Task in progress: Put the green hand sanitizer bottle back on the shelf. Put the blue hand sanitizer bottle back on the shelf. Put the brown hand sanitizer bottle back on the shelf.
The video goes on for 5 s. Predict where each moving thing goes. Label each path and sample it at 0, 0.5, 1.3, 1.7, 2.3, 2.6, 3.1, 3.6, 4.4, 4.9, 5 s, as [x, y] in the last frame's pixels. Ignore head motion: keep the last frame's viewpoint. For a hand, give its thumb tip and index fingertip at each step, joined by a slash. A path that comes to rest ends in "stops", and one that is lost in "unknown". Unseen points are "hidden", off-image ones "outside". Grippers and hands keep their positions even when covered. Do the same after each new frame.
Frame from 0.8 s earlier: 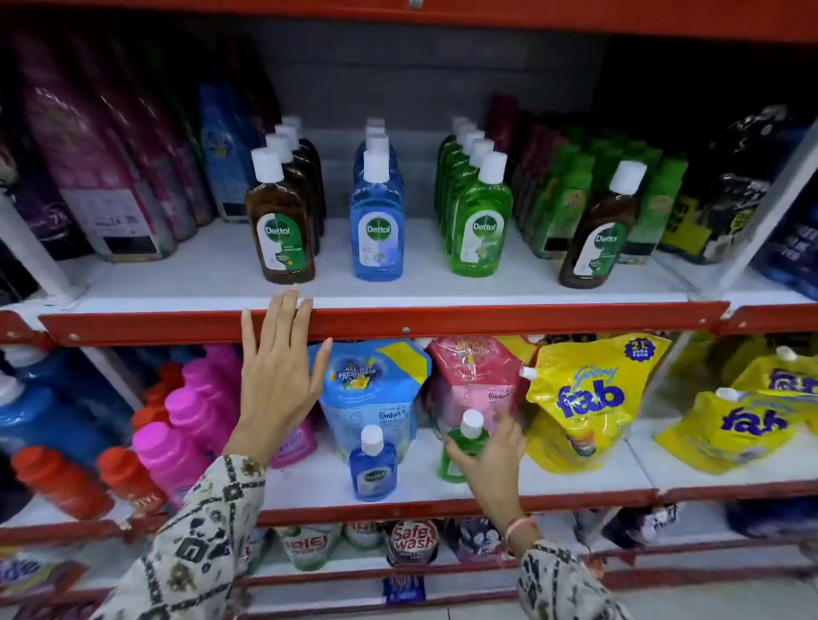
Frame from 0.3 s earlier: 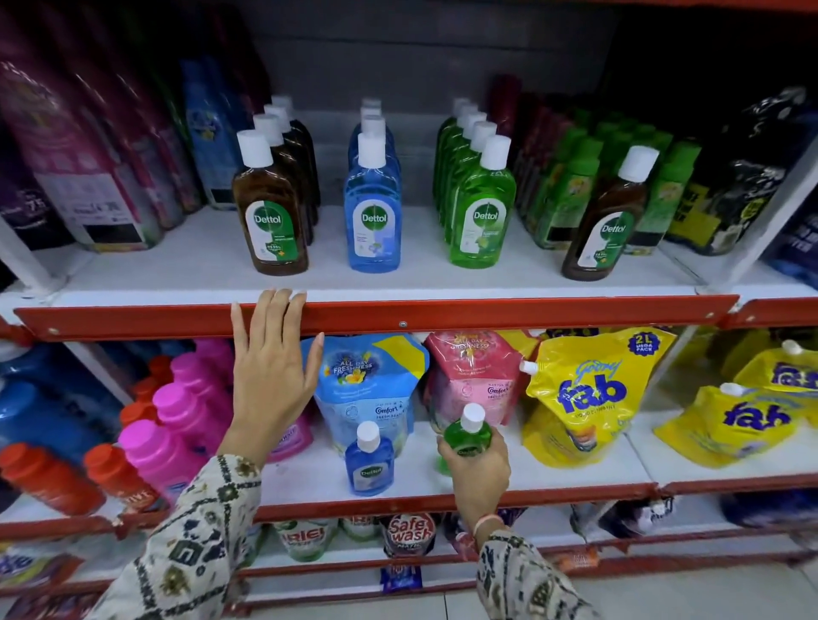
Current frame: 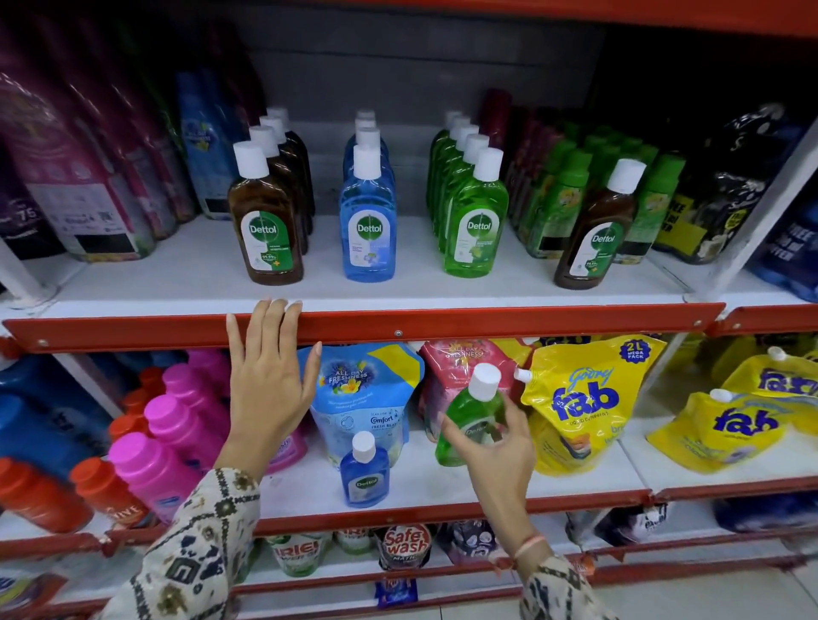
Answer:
green Dettol bottle with white cap: [469, 418] [498, 251] [479, 247] stops
blue Dettol bottle with white cap: [364, 473] [364, 473] [364, 473] [364, 473] [365, 469] [372, 459] [383, 304] [368, 245] stops
left hand: [312, 339]/[288, 305] [311, 342]/[289, 306] [312, 344]/[290, 306] [310, 342]/[290, 306] [306, 342]/[290, 305] [305, 341]/[289, 305] [307, 344]/[293, 307] [308, 349]/[296, 303] [267, 334]/[252, 289] stops
right hand: [440, 418]/[488, 389] [467, 245]/[521, 213] [448, 247]/[500, 229] [437, 315]/[479, 283] [332, 479]/[382, 458] [345, 472]/[389, 442] [352, 323]/[410, 285] [341, 240]/[396, 221] [353, 249]/[409, 224] [564, 258]/[632, 241] [565, 259]/[638, 246]

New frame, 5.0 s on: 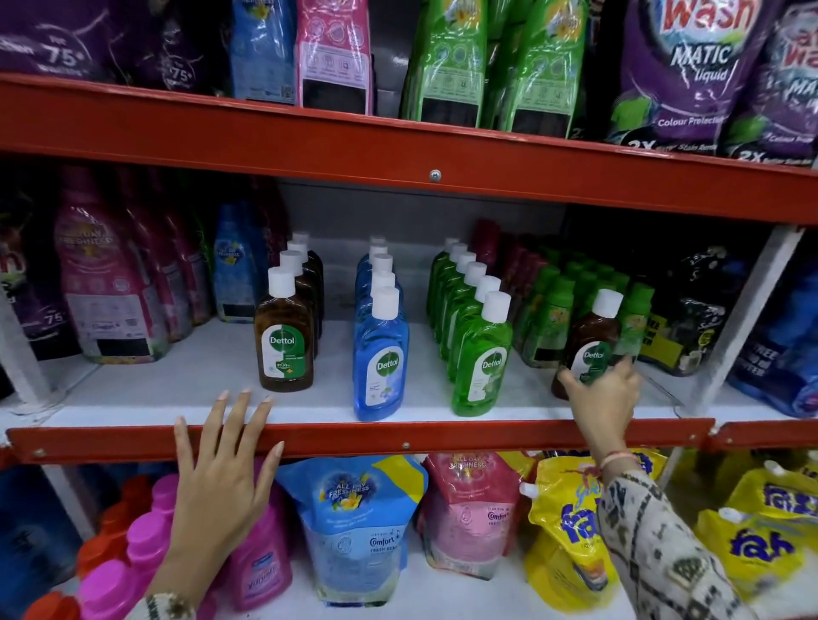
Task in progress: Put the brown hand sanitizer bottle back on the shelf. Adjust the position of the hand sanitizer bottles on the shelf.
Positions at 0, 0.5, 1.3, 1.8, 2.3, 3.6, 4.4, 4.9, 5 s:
brown Dettol bottle with white cap: [589, 349] [590, 349] [285, 350] [274, 355] [271, 356] stops
left hand: [276, 447]/[262, 401] [275, 447]/[262, 401] [244, 446]/[226, 407] [248, 452]/[224, 405] [219, 383]/[235, 348] [217, 389]/[238, 361] [351, 357]/[373, 350] [346, 357]/[363, 347] [344, 355]/[360, 345]
right hand: [560, 372]/[626, 362] [558, 361]/[609, 367] [241, 371]/[312, 350] [233, 373]/[305, 354] [285, 375]/[308, 362] [338, 388]/[333, 379] [395, 403]/[400, 371] stops

